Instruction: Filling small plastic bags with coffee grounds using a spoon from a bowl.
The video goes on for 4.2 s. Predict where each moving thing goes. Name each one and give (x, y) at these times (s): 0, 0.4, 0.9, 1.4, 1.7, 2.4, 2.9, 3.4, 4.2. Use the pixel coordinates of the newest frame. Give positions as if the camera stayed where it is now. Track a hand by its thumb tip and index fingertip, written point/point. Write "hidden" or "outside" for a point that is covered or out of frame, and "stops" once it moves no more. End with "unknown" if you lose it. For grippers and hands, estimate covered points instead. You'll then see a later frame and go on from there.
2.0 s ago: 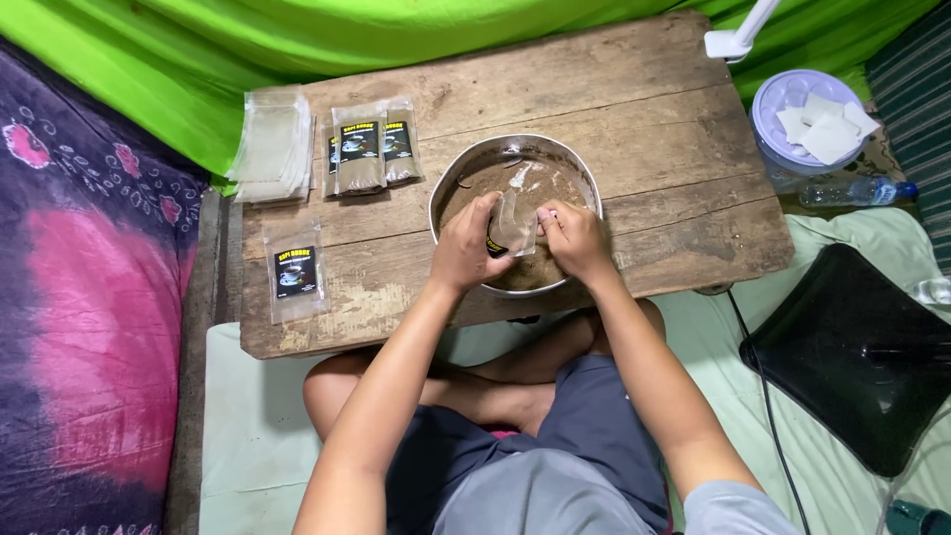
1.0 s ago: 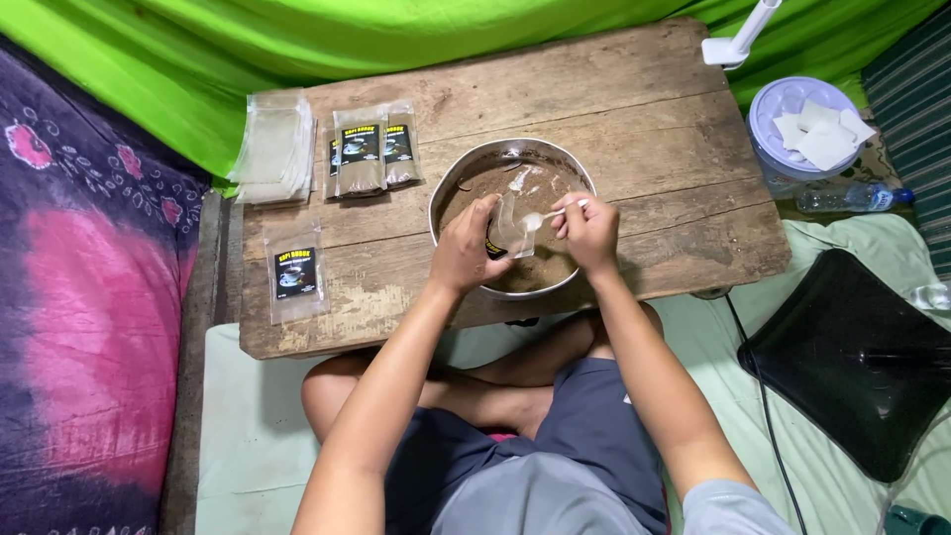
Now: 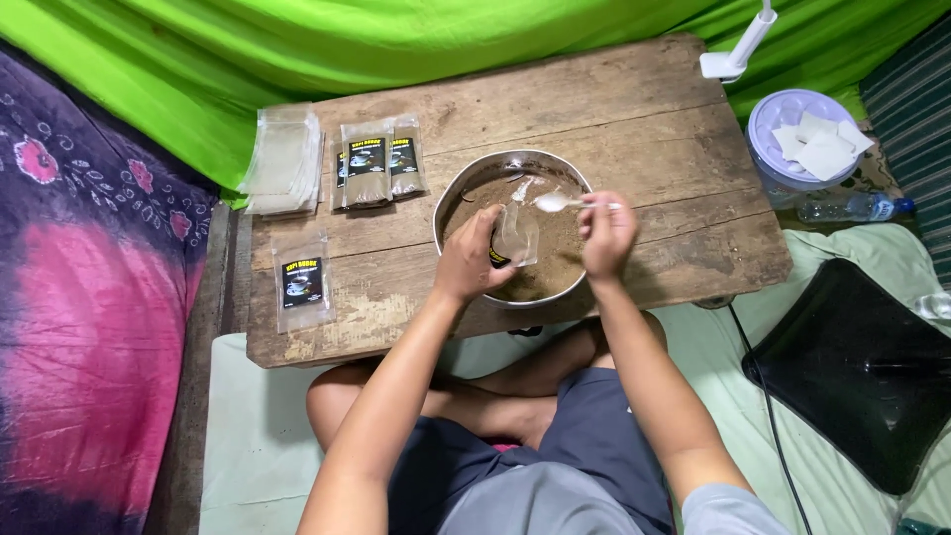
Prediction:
small white plastic spoon: (574, 204) (544, 225) (531, 241) (530, 240) (529, 241) (531, 239) (556, 218) (588, 210) (550, 217)
right hand: (604, 191)/(582, 198) (560, 208)/(546, 220) (539, 234)/(538, 242) (538, 233)/(534, 240) (536, 237)/(534, 244) (540, 233)/(535, 237) (578, 205)/(561, 211) (621, 197)/(599, 203) (574, 206)/(555, 212)

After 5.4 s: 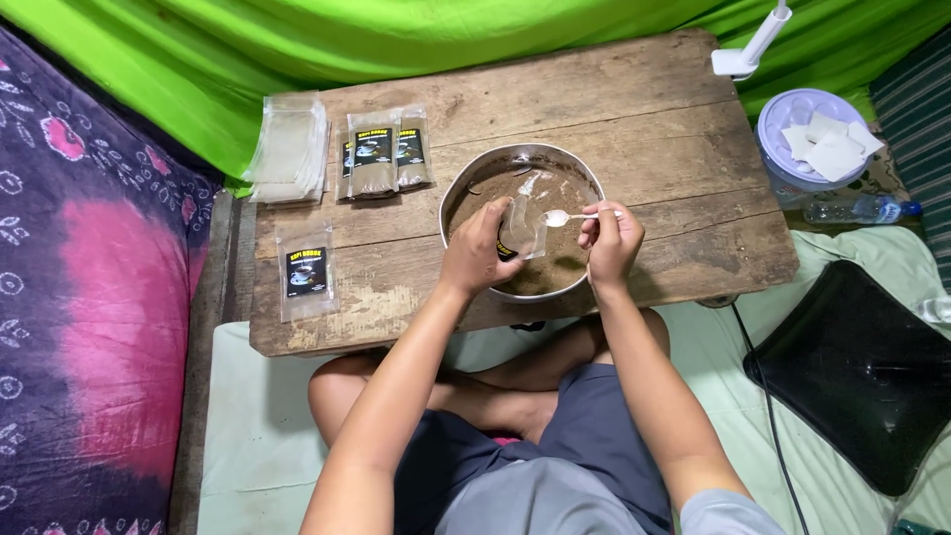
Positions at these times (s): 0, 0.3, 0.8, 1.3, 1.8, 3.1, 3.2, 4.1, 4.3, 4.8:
small white plastic spoon: (576, 217) (576, 216) (586, 213) (539, 241) (568, 211) (541, 236) stops
right hand: (602, 206)/(586, 210) (601, 205)/(583, 210) (615, 200)/(595, 206) (539, 225)/(533, 238) (594, 202)/(575, 208) (552, 231)/(545, 234) (551, 223)/(544, 231) (545, 227)/(541, 234) stops

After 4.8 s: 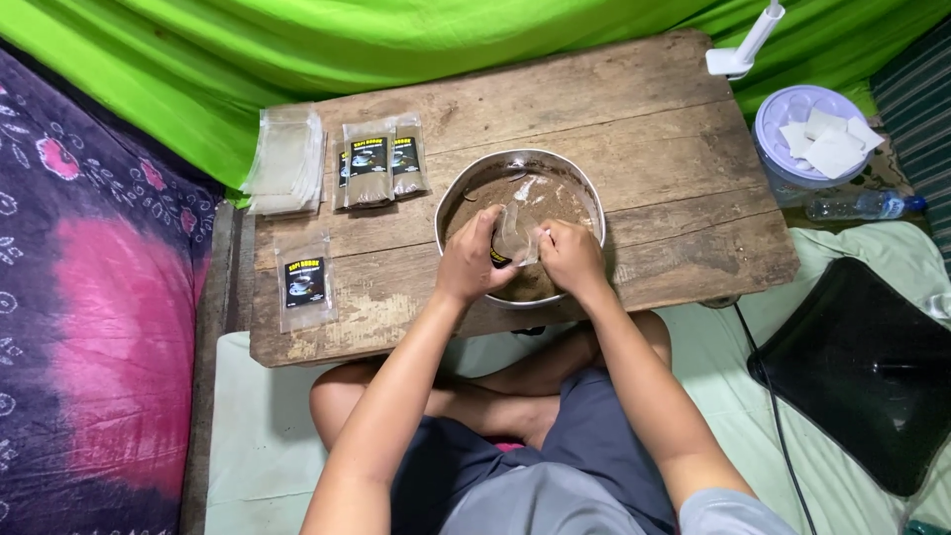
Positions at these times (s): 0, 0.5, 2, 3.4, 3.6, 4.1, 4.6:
small white plastic spoon: (538, 238) (554, 224) (535, 249) (533, 253) (543, 239) (597, 217) (579, 229)
right hand: (543, 235)/(540, 242) (575, 209)/(559, 218) (543, 241)/(544, 247) (539, 244)/(538, 254) (553, 223)/(544, 235) (627, 198)/(607, 209) (606, 219)/(590, 222)

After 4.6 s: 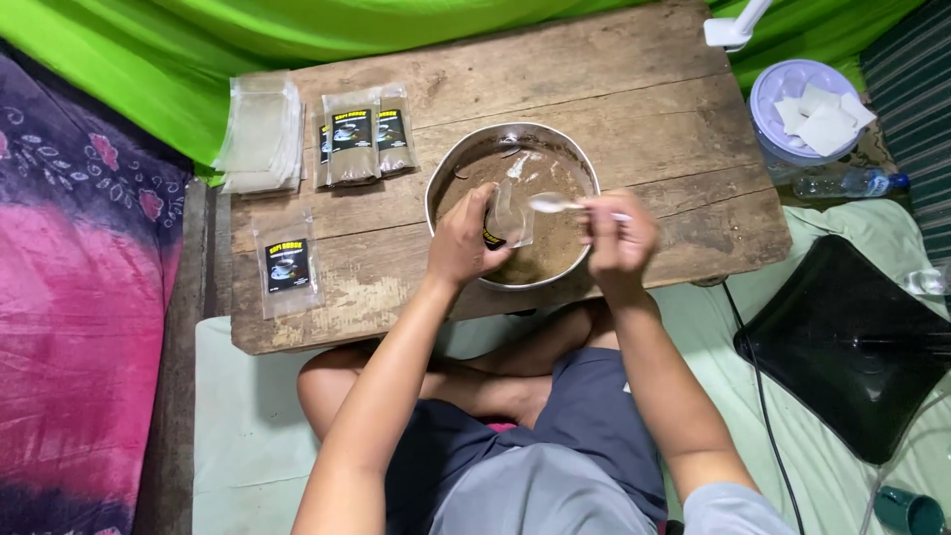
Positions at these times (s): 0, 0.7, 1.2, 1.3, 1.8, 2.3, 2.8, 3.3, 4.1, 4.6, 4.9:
clear plastic bag with black label: (507, 218) (490, 288) (504, 265) (503, 267) (499, 265) (476, 258) (397, 269) (354, 300) (391, 285) (453, 192) (449, 194)
small white plastic spoon: (571, 207) (586, 263) (578, 267) (576, 266) (574, 270) (581, 267) (502, 256) (480, 191) (513, 228) (515, 219) (534, 197)
left hand: (515, 241)/(497, 186) (523, 272)/(479, 244) (547, 277)/(489, 234) (547, 279)/(486, 232) (542, 278)/(483, 225) (517, 259)/(461, 226) (435, 259)/(366, 234) (387, 285)/(325, 267) (427, 277)/(372, 247) (496, 200)/(445, 165) (492, 200)/(442, 160)
right hand: (598, 195)/(582, 200) (618, 258)/(598, 260) (610, 262)/(590, 263) (608, 261)/(589, 263) (607, 263)/(587, 266) (613, 260)/(594, 263) (509, 242)/(507, 246) (490, 189)/(487, 192) (521, 220)/(519, 226) (524, 208)/(518, 217) (542, 189)/(535, 194)

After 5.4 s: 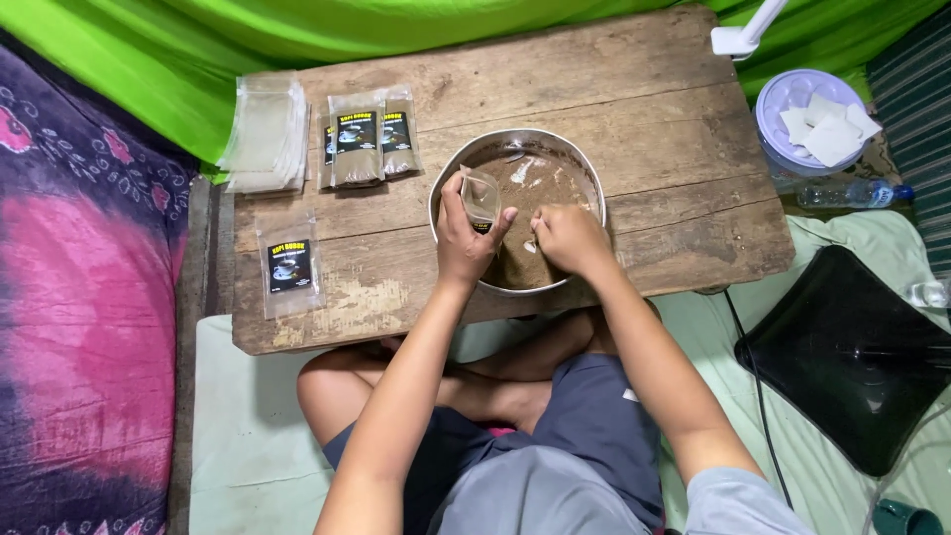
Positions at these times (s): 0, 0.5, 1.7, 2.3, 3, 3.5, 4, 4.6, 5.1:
small white plastic spoon: (533, 238) (541, 226) (580, 186) (561, 174) (533, 211) (547, 218) (544, 234) (547, 238) (549, 215)
right hand: (540, 226)/(540, 232) (548, 217)/(544, 221) (602, 171)/(587, 178) (590, 160)/(573, 170) (543, 203)/(538, 208) (546, 210)/(546, 217) (549, 214)/(548, 222) (548, 212)/(549, 219) (555, 200)/(550, 208)

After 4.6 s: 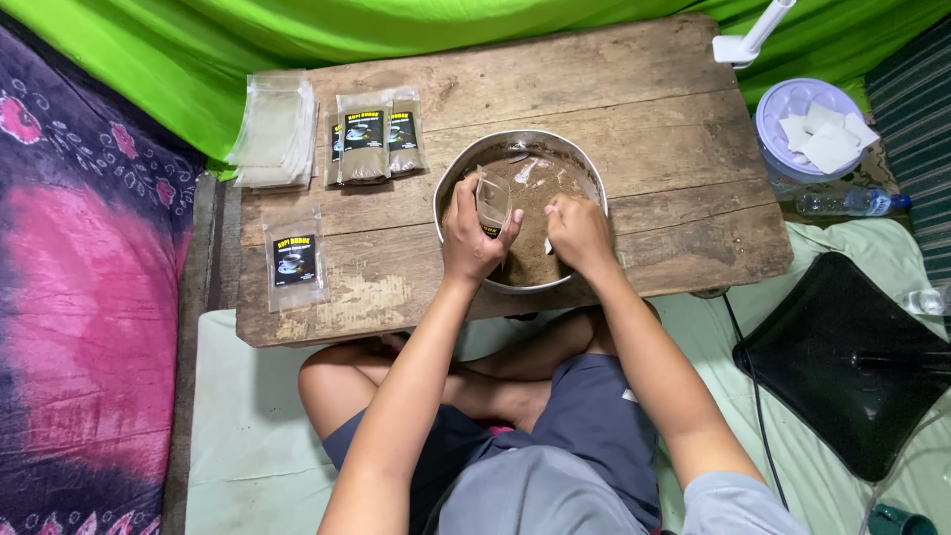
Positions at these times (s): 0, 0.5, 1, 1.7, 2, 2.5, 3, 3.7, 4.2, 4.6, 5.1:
small white plastic spoon: (550, 239) (552, 216) (536, 219) (541, 223) (539, 226) (544, 218) (551, 214) (553, 211) (553, 213) (556, 211) (584, 178)
right hand: (551, 213)/(552, 220) (558, 201)/(553, 209) (543, 209)/(539, 214) (540, 221)/(536, 226) (539, 226)/(536, 229) (551, 207)/(544, 217) (564, 201)/(551, 209) (569, 198)/(555, 206) (569, 198)/(555, 205) (573, 195)/(560, 202) (612, 159)/(593, 166)

